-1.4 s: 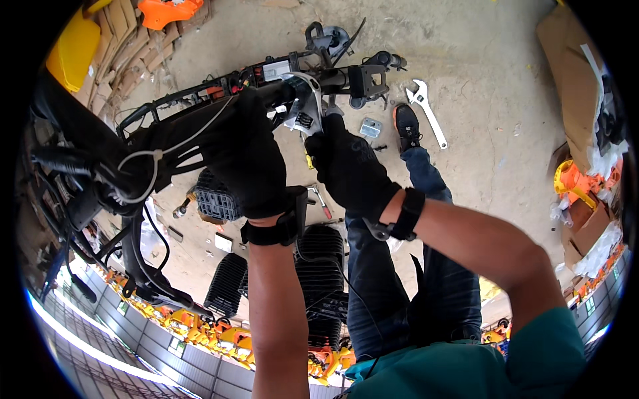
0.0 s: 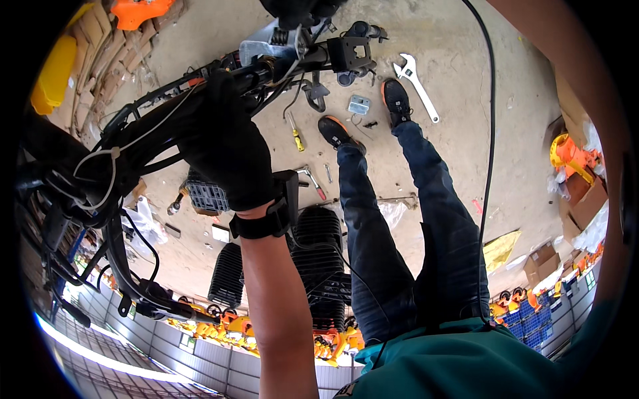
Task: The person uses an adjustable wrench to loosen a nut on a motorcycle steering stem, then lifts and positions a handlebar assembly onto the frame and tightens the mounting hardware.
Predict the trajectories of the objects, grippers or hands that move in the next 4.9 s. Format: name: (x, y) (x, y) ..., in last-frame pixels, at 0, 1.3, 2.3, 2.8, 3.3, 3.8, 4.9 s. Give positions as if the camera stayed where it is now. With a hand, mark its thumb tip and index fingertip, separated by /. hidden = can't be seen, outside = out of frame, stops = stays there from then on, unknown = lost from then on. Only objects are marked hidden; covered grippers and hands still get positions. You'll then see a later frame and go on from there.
adjustable wrench with dark grip: (283, 25) (460, 121) (470, 98) (314, 3) (291, 10) (328, 56) (292, 10)
black handlebar assembly with stem and cables: (105, 172) (101, 179) (104, 167) (111, 177) (114, 184) (102, 173) (108, 169)
left hand: (224, 80)/(214, 79) (263, 99)/(242, 88) (221, 104)/(200, 93) (158, 113)/(152, 97) (178, 115)/(158, 102) (172, 112)/(157, 102) (182, 94)/(160, 94)
right hand: (328, 54)/(326, 54) (466, 140)/(465, 132) (492, 115)/(494, 109) outside outside (365, 80)/(358, 57) outside

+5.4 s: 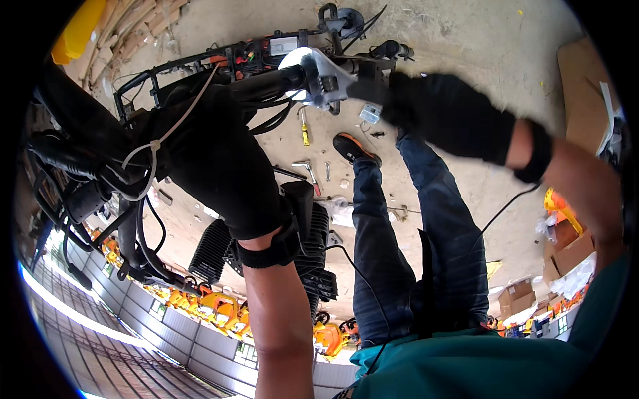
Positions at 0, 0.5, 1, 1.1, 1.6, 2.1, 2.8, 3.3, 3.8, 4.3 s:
adjustable wrench with dark grip: (354, 88) (404, 93) (365, 28) (363, 26) (351, 17) (343, 25) (324, 31) (327, 124) (419, 78) (350, 24)
left hand: (221, 89)/(199, 79) (218, 87)/(204, 88) (216, 86)/(197, 87) (216, 86)/(194, 87) (214, 88)/(201, 86) (215, 90)/(198, 91) (211, 87)/(200, 84) (214, 88)/(203, 88) (215, 86)/(195, 92) (220, 86)/(198, 86)
right hand: (385, 112)/(384, 90) (429, 118)/(433, 117) (399, 24)/(421, 17) (398, 22)/(421, 15) (383, 11)/(404, 4) (377, 11)/(394, 4) (376, 18)/(389, 15) (340, 154)/(348, 139) (433, 98)/(436, 91) (375, 12)/(392, 4)

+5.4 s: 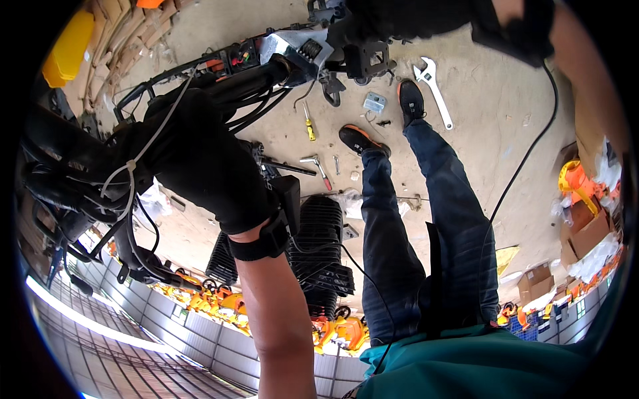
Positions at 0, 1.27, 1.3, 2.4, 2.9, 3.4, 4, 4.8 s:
adjustable wrench with dark grip: (332, 40) (326, 20) (324, 19) (370, 47) (340, 16) (321, 17) (333, 87) (344, 19)
black handlebar assembly with stem and cables: (122, 172) (121, 155) (121, 154) (122, 165) (122, 152) (122, 158) (125, 165) (121, 141)
left hand: (194, 93)/(180, 99) (196, 83)/(181, 92) (196, 83)/(181, 91) (193, 84)/(178, 91) (202, 80)/(181, 90) (197, 84)/(188, 90) (193, 91)/(183, 100) (204, 74)/(185, 80)
right hand: (385, 51)/(383, 38) (346, 11)/outside (345, 11)/outside (408, 52)/(408, 47) (345, 4)/outside (328, 9)/(345, 2) (351, 94)/(354, 87) (380, 13)/(387, 6)

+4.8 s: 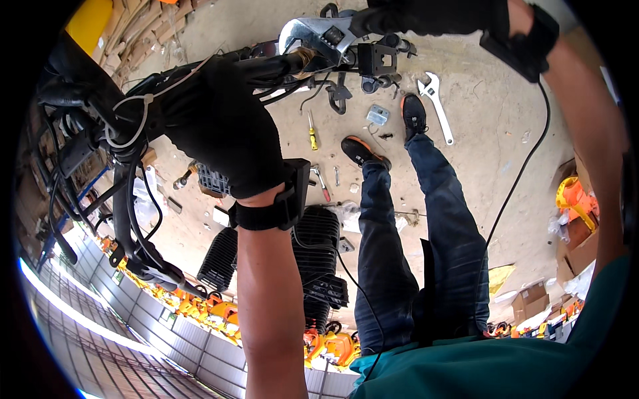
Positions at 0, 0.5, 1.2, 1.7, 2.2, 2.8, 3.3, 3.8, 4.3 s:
adjustable wrench with dark grip: (355, 25) (323, 20) (322, 24) (333, 32) (331, 114) (393, 44) (347, 13) (351, 20) (348, 44)
black handlebar assembly with stem and cables: (134, 116) (135, 125) (134, 127) (135, 126) (133, 137) (129, 144) (136, 131) (131, 134) (136, 132)
left hand: (223, 62)/(204, 66) (220, 66)/(202, 77) (224, 67)/(199, 76) (226, 68)/(201, 75) (217, 70)/(202, 81) (211, 69)/(194, 76) (215, 69)/(199, 76) (212, 72)/(197, 78) (218, 65)/(212, 65)
right hand: (388, 20)/(394, 15) (365, 19)/(373, 13) (369, 22)/(379, 17) (373, 23)/(385, 16) (344, 133)/(349, 121) (429, 54)/(429, 43) (377, 14)/(396, 10) (364, 23)/(383, 10) (343, 61)/(364, 46)

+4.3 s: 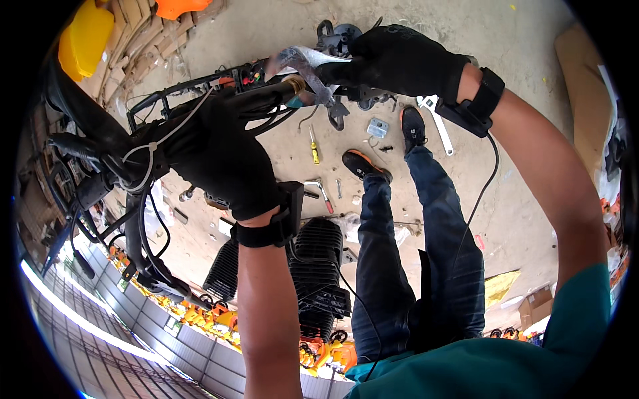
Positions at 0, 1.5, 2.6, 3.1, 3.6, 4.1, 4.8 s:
adjustable wrench with dark grip: (339, 68) (387, 57) (398, 146) stops
large silver adjustable wrench: (439, 122) (439, 122) (439, 122) (434, 106) (480, 104) (434, 35) outside
black handlebar assembly with stem and cables: (143, 160) (134, 154) hidden (120, 163) (119, 176) (141, 141) (137, 131)
left hand: (215, 97)/(210, 95) (211, 96)/(194, 108) unknown
right hand: (334, 86)/(357, 67) (391, 78)/(405, 63) (411, 130)/(417, 129) (436, 124)/(440, 116) (475, 114)/(482, 117) (431, 42)/(435, 20) (377, 12)/outside

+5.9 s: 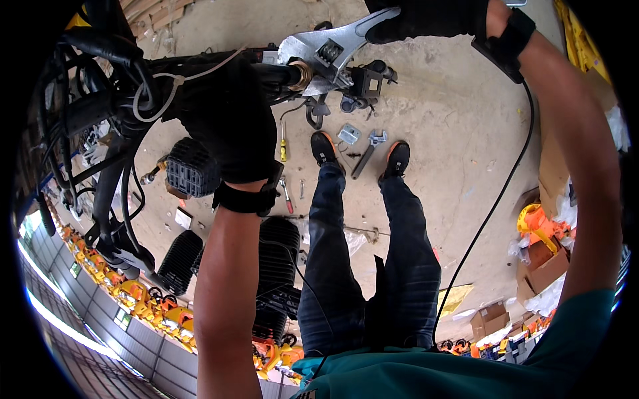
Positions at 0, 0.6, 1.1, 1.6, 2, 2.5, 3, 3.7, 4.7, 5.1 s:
large silver adjustable wrench: (377, 20) (388, 97) (317, 148) (417, 91) (400, 53) (380, 46) (371, 124) (370, 168) (389, 54) (388, 66)
black handlebar assembly with stem and cables: (142, 100) (139, 100) (129, 101) (142, 84) (146, 92) (144, 91) (139, 99) (139, 84) (145, 84) (143, 80)
left hand: (242, 61)/(237, 61) (246, 60)/(242, 60) (236, 59)/(213, 65) (242, 56)/(232, 61) (249, 59)/(236, 68) (247, 57)/(239, 62) (246, 61)/(234, 66) (244, 53)/(224, 59) (244, 58)/(246, 62) (248, 55)/(222, 56)
right hand: (377, 38)/(392, 17) (393, 113)/(399, 94) (315, 180)/(324, 151) (425, 103)/(430, 108) (407, 58)/(424, 63) (393, 55)/(412, 57) (373, 138)/(378, 124) (371, 187)/(371, 181) (399, 58)/(416, 66) (401, 69)/(406, 78)

